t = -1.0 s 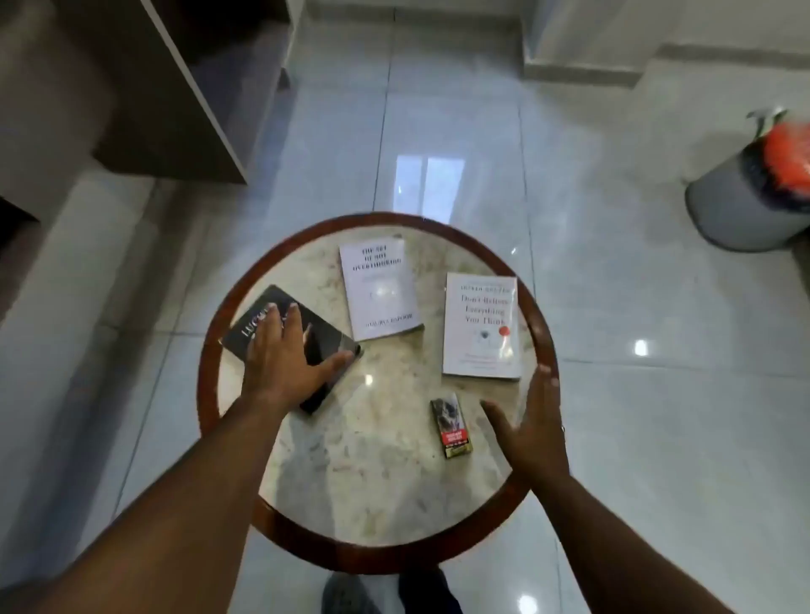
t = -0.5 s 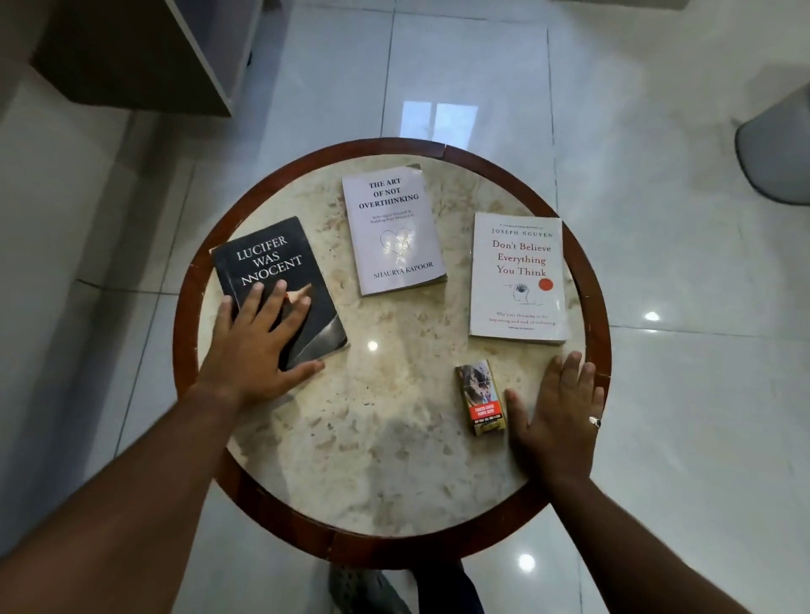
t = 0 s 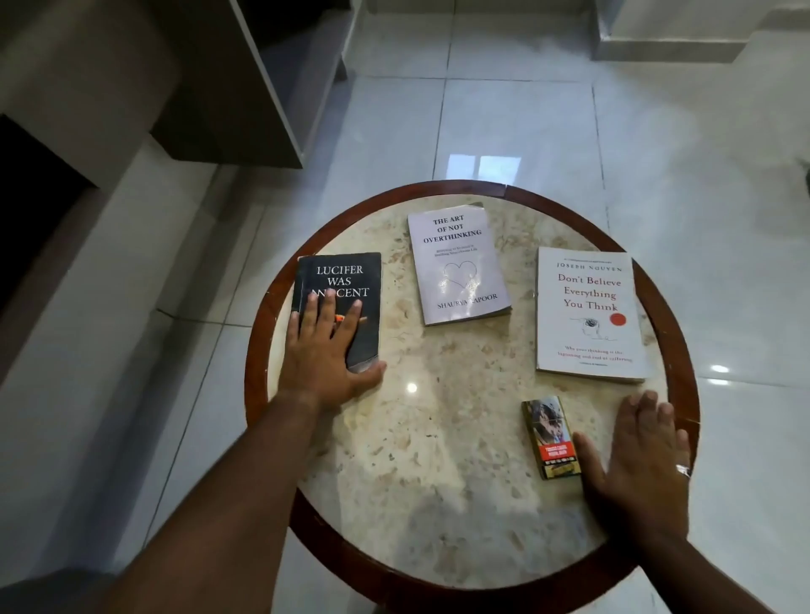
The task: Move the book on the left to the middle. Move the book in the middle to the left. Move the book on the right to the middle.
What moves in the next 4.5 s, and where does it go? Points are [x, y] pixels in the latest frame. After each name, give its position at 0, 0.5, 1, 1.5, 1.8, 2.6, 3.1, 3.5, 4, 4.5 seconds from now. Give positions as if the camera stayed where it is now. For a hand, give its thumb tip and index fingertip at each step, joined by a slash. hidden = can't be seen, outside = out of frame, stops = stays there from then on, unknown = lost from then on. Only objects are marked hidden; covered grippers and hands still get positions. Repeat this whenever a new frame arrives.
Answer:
lavender book 'The Art of Not Overthinking': [458, 263] [458, 263] [453, 285] [383, 294] [333, 329] [343, 323] [357, 332] stops
white book 'Don't Believe Everything You Think': [589, 311] [589, 311] [589, 311] [589, 311] [589, 311] [589, 311] [589, 311] [589, 311] [528, 297] [347, 275]
left hand: [385, 359]/[354, 298] [467, 303]/[414, 264] [505, 316]/[450, 269] [438, 310]/[352, 249] [388, 343]/[304, 291] [392, 317]/[320, 319] [407, 319]/[320, 295] [671, 328]/[586, 269] [568, 342]/[504, 268] [396, 291]/[307, 247]
right hand: [581, 436]/[635, 397] [582, 437]/[632, 399] [583, 435]/[631, 397] [586, 438]/[633, 400] [580, 436]/[631, 397] [582, 438]/[635, 395] [584, 437]/[637, 396] [575, 442]/[634, 403] [579, 436]/[629, 399] [578, 432]/[613, 388]

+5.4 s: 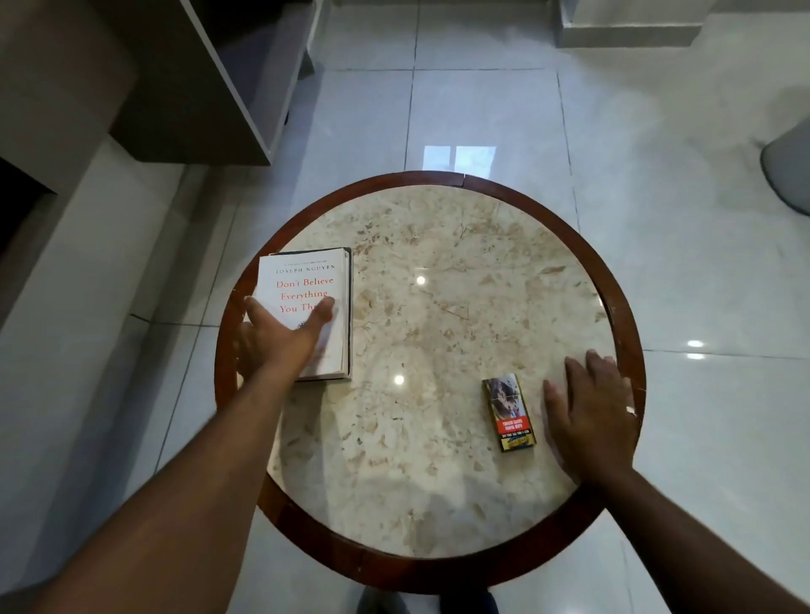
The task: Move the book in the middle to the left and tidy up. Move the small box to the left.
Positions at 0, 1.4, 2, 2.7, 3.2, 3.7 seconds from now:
black book 'Lucifer Was Innocent': hidden [369, 205] [452, 244] [529, 280] stops
white book 'Don't Believe Everything You Think': [301, 314] [369, 272] [523, 279] [534, 282] stops
small cigarette box with red label: [509, 411] [509, 411] [509, 411] [509, 411] [446, 402] [312, 338]
left hand: [331, 300]/[253, 299] [344, 252]/[332, 252] [498, 244]/[488, 282] [525, 359]/[452, 326] [461, 445]/[435, 371] [316, 374]/[303, 302]
right hand: [551, 379]/[569, 358] [400, 260]/[407, 262] [559, 241]/[543, 271] [613, 346]/[605, 345] [512, 444]/[547, 394] [432, 442]/[477, 382]

